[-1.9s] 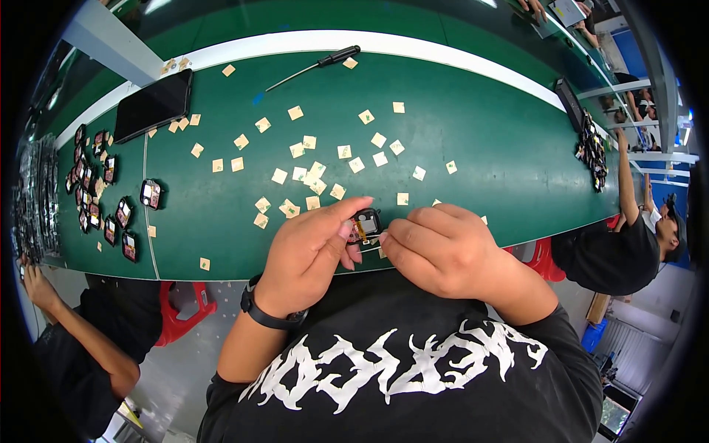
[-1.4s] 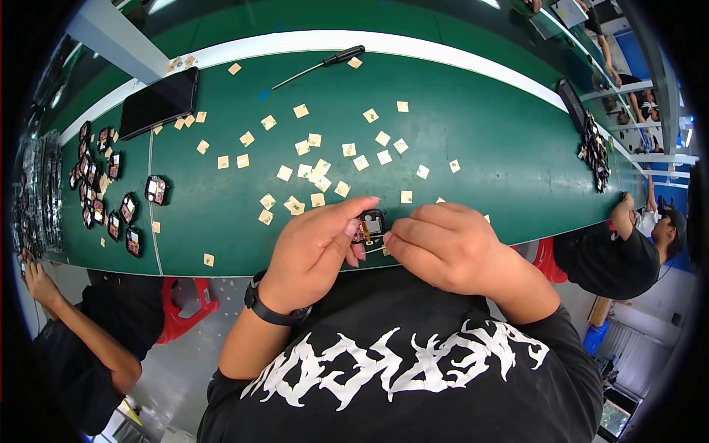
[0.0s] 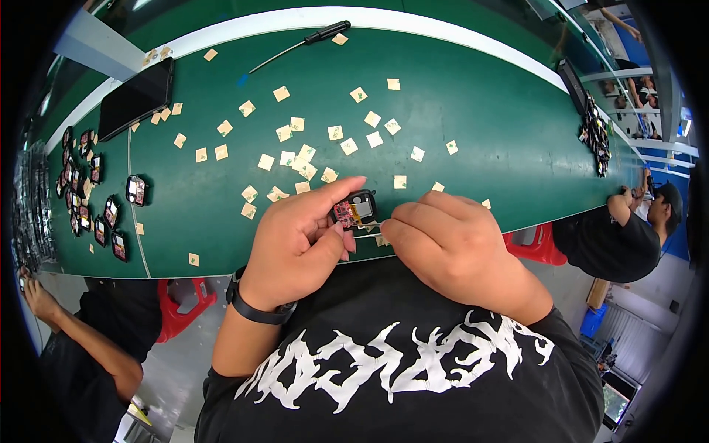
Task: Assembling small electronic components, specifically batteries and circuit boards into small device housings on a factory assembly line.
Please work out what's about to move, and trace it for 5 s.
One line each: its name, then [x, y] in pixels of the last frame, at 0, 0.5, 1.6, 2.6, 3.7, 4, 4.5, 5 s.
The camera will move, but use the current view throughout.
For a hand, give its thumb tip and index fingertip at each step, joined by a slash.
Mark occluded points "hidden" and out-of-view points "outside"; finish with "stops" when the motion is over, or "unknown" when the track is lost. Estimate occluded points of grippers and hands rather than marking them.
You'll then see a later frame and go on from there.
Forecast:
metal tweezers: [371, 230] [370, 231] hidden [371, 232] [375, 232] [369, 228] [370, 224] [443, 199]
left hand: [331, 231]/[359, 183] [330, 230]/[362, 185] [333, 238]/[363, 185] [331, 237]/[368, 190] [337, 223]/[359, 181] [330, 228]/[360, 185] [335, 231]/[370, 187] [344, 221]/[360, 190]

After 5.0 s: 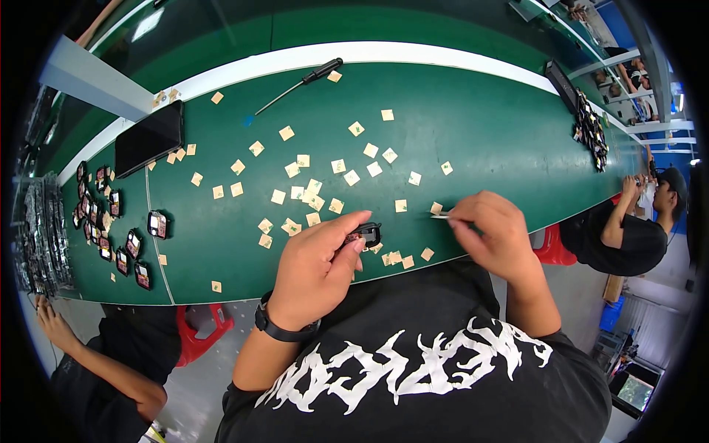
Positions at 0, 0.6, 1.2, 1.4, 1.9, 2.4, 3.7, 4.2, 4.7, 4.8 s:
black device housing with battery: [367, 235] [356, 222] [157, 270] [132, 299] [112, 278] [107, 285] [107, 285] [107, 285] hidden hidden
black device housing with battery: hidden hidden hidden hidden [574, 151] [382, 298] [355, 231] [343, 240] [338, 237] [335, 236]
metal tweezers: [442, 216] [557, 153] hidden hidden hidden hidden [373, 211] [375, 223] [367, 225] [367, 224]
left hand: [353, 244]/[365, 215] [338, 233]/[341, 201] [171, 267]/[161, 262] [140, 289]/[136, 285] [113, 275]/[109, 278] [338, 245]/[359, 218] [342, 229]/[339, 210] [341, 232]/[332, 219] [341, 237]/[332, 223] [340, 239]/[331, 223]
right hand: [459, 222]/[458, 217] [554, 150]/[560, 150] [571, 129]/[578, 134] [569, 124]/[575, 137] [572, 151]/[574, 144] [387, 286]/[379, 253] [376, 226]/[382, 215] [369, 235]/[374, 230] [360, 234]/[360, 232] [357, 234]/[358, 229]

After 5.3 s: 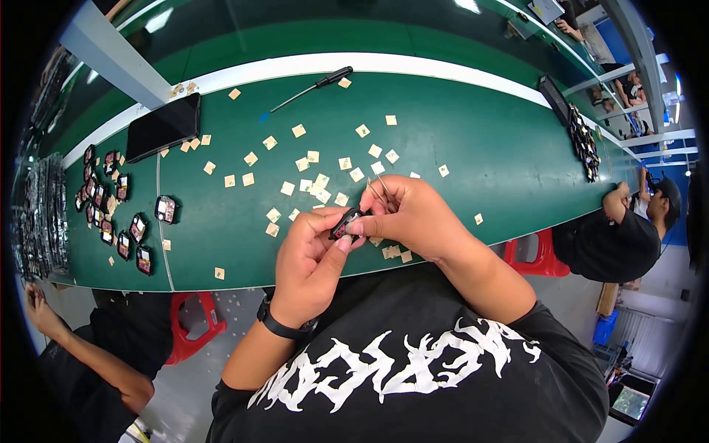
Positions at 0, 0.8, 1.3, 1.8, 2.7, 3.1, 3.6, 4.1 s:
black device housing with battery: [348, 223] [372, 259] [222, 229] [105, 261] [99, 261] [99, 261] [99, 261] hidden
black device housing with battery: hidden hidden hidden hidden [489, 182] [381, 215] [367, 234] [365, 231]
metal tweezers: [379, 190] hidden hidden hidden hidden [435, 236] [402, 231] [381, 231]
left hand: [346, 240]/[342, 217] [348, 273]/[369, 239] [226, 231]/[228, 213] [96, 263]/[102, 260] [389, 214]/[402, 186] [385, 226]/[387, 198] [365, 242]/[365, 211] [366, 242]/[369, 207]
right hand: [354, 227]/[367, 219] [558, 143]/[567, 140] [572, 142]/[574, 134] [576, 142]/[578, 138] [492, 207]/[497, 200] [426, 244]/[436, 219] [415, 242]/[421, 230] [411, 246]/[400, 228]

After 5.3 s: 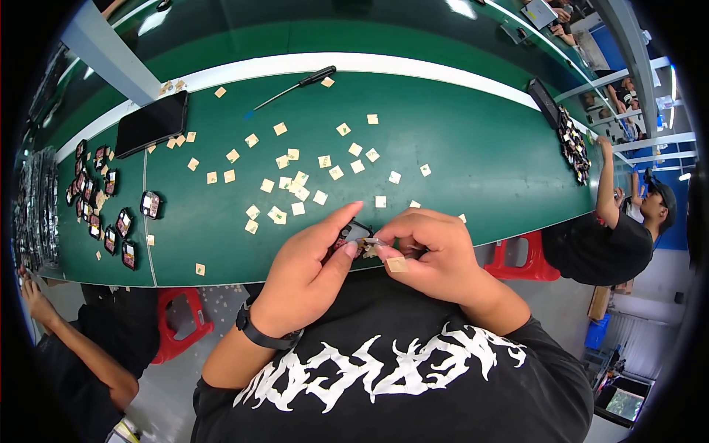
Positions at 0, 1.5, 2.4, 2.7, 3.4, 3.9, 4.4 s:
black device housing with battery: [353, 235] [354, 227] [343, 232] [345, 234] [119, 253] [95, 259] [94, 255]
metal tweezers: [377, 241] [385, 201] [381, 209] [475, 175] hidden hidden hidden
square adhesive backing paper: [397, 265] [372, 199] [370, 204] [482, 159] hidden hidden hidden
left hand: [348, 251]/[358, 208] [343, 242]/[355, 209] [338, 246]/[347, 212] [333, 255]/[348, 218] [115, 252]/[111, 246] [89, 255]/[93, 261] [166, 207]/[168, 207]
right hand: [381, 252]/[381, 239] [359, 226]/[368, 222] [367, 220]/[371, 228] [477, 166]/[474, 165] [567, 136]/[566, 130] [557, 133]/[556, 133] unknown

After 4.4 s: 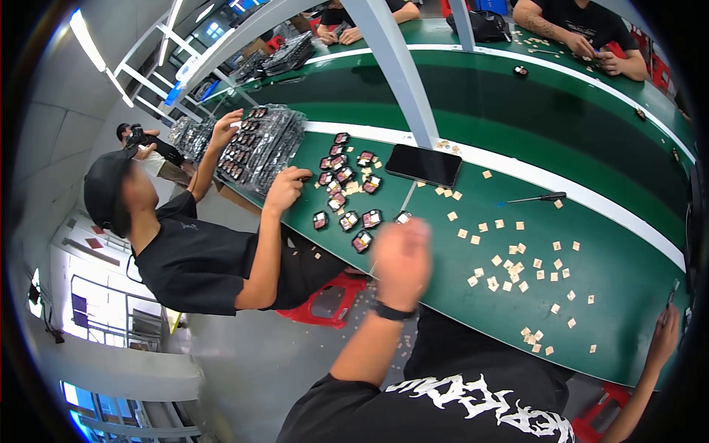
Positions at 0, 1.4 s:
left hand: [422, 233]/[420, 233] [524, 303]/[530, 286]

